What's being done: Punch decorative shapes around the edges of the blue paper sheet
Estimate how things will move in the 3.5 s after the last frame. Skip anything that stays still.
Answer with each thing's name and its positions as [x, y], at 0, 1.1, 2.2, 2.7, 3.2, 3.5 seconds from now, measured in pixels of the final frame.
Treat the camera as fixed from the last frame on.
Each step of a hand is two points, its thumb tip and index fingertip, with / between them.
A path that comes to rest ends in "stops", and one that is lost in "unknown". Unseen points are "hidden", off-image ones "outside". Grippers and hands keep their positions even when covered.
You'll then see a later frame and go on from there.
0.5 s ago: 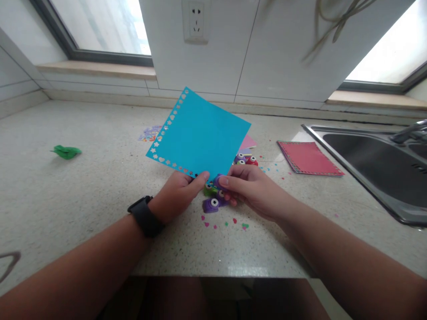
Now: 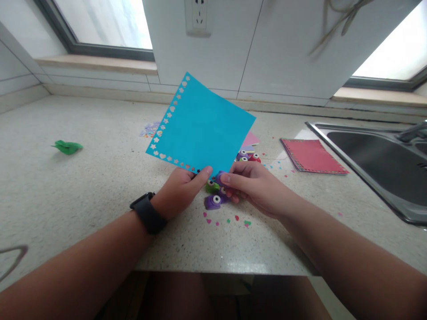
blue paper sheet: [201, 127] [201, 125] [201, 125] [202, 126] [199, 131] [206, 135]
purple craft punch: [221, 179] [221, 180] [220, 180] [221, 181] [239, 162] [269, 139]
right hand: [218, 176]/[226, 186] [216, 178]/[223, 186] [216, 178]/[226, 187] [214, 179]/[226, 186] [237, 158]/[240, 169] [273, 132]/[269, 143]

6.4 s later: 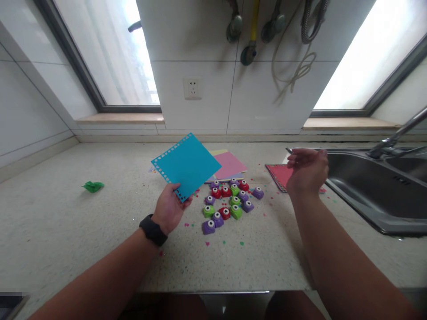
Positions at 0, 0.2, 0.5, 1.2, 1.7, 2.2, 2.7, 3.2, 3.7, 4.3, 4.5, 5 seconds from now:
blue paper sheet: [187, 165] [190, 167] [196, 169] [195, 167] [193, 165] [194, 167] [193, 166] [194, 166] [194, 167] [201, 167] stops
red craft punch: [226, 191] [226, 191] [226, 191] [225, 190] [237, 170] [231, 175] [236, 173] [234, 171] [236, 174] [227, 185] [224, 188] [217, 196]
left hand: [181, 183]/[184, 181] [185, 184]/[186, 183] [189, 186]/[189, 185] [192, 184]/[188, 186] [196, 185]/[192, 190] [199, 187]/[196, 201] [199, 188]/[196, 204] [199, 189]/[197, 204] [201, 190]/[197, 204] [204, 194]/[199, 206] [204, 194]/[198, 207] [205, 195]/[201, 210]
right hand: [324, 150]/[296, 152] [334, 152]/[306, 152] [254, 163]/[243, 168] [225, 192]/[224, 188] [240, 165]/[241, 168] [235, 174]/[238, 172] [231, 180]/[238, 169] [233, 178]/[235, 168] [233, 180]/[238, 169] [224, 187]/[221, 180] [223, 188]/[219, 186] [215, 193]/[215, 201]

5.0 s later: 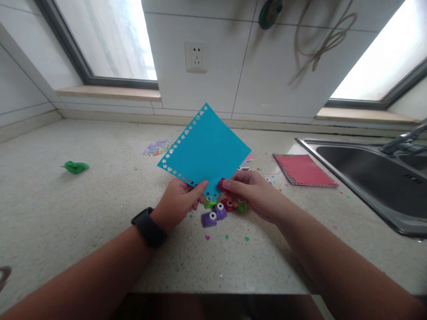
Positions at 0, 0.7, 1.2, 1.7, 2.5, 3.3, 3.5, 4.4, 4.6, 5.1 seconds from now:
red craft punch: [224, 185] [221, 189] [221, 190] [220, 191] [220, 192] [219, 193] [219, 193] [219, 194] [223, 190] [245, 168]
left hand: [208, 183]/[202, 200] [210, 184]/[206, 196] [213, 184]/[211, 186] [213, 184]/[212, 183] [212, 183]/[211, 182] [213, 185]/[213, 181] [213, 184]/[213, 182] [213, 185]/[213, 182] [210, 183]/[210, 181] [206, 178]/[210, 180]
right hand: [221, 181]/[220, 191] [215, 187]/[220, 196] [216, 187]/[222, 196] [214, 187]/[222, 197] [214, 189]/[223, 199] [212, 191]/[223, 199] [211, 191]/[222, 199] [213, 195]/[218, 200] [218, 187]/[223, 193] [244, 162]/[241, 170]

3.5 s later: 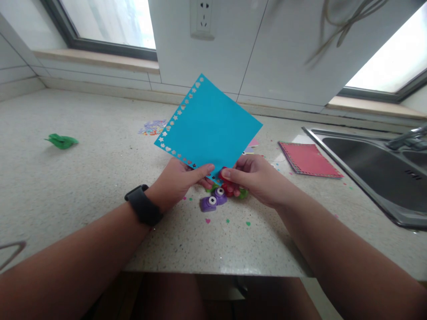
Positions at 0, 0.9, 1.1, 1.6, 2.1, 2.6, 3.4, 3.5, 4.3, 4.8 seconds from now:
blue paper sheet: [207, 127] [208, 124] [205, 126] [211, 130] [205, 127] [191, 122] [162, 108] [156, 103] [141, 95] [150, 100]
red craft punch: [225, 175] [225, 176] [229, 171] [255, 150] [270, 145] [290, 163] [269, 199] [266, 203] stops
left hand: [218, 166]/[217, 164] [218, 166]/[218, 164] [215, 164]/[215, 163] [211, 159]/[214, 162] [205, 155]/[210, 156] [197, 149]/[200, 151] [174, 135]/[180, 134] [168, 130]/[174, 129] [156, 125]/[164, 126] [160, 128]/[168, 131]
right hand: [217, 172]/[227, 182] [219, 177]/[222, 183] [225, 168]/[229, 176] [255, 144]/[250, 152] [271, 139]/[263, 148] [292, 155]/[281, 166] [243, 225]/[237, 200] outside/[166, 240] [160, 256]/[170, 203] [163, 213]/[173, 195]

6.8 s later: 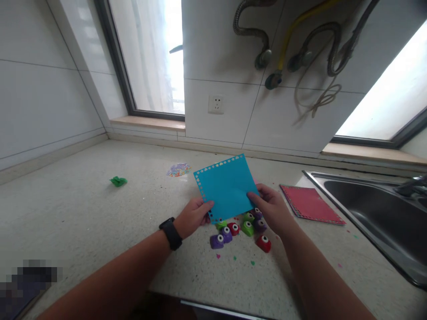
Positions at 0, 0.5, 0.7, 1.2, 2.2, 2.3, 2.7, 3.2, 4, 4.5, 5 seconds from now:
blue paper sheet: [226, 188] [227, 187] [225, 185] [221, 181] [216, 178] [213, 177] [204, 176] [205, 182] [212, 179] [219, 182] [217, 181]
red craft punch: [264, 243] [264, 243] [264, 243] [263, 244] [251, 237] stops
green craft punch: [247, 207] [247, 207] [247, 207] [247, 207] [261, 186] [263, 185] [267, 188] [267, 195] [253, 199] [239, 204] [231, 211]
left hand: [215, 201]/[209, 215] [215, 204]/[212, 216] [213, 202]/[210, 214] [214, 199]/[208, 209] [215, 199]/[210, 209] [214, 199]/[210, 210] [214, 200]/[208, 215] [217, 202]/[209, 219] [217, 207]/[207, 218] [222, 208]/[222, 215] [220, 209]/[220, 219]
right hand: [247, 195]/[247, 196] [248, 195]/[248, 195] [254, 190]/[251, 192] [270, 244]/[270, 240] [258, 186]/[261, 187] [261, 187]/[266, 185] [259, 198]/[272, 184] [256, 205]/[268, 191] [247, 201]/[250, 203] [239, 204]/[234, 205] [229, 210]/[230, 217]

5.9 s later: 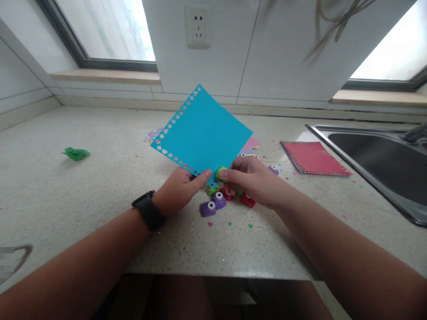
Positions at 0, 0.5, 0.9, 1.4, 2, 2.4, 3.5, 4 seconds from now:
green craft punch: [222, 173] [221, 173] [222, 173] [222, 172] [222, 173] [222, 173] [251, 150] [242, 159]
left hand: [212, 171]/[209, 182] [211, 171]/[205, 184] [212, 171]/[208, 184] [213, 171]/[209, 182] [212, 171]/[210, 182] [212, 171]/[208, 181] [204, 167]/[198, 185] [198, 166]/[202, 177]
right hand: [217, 172]/[221, 180] [216, 170]/[222, 180] [217, 170]/[223, 179] [217, 170]/[223, 179] [216, 170]/[224, 180] [216, 170]/[222, 181] [251, 146]/[247, 153] [242, 155]/[236, 157]

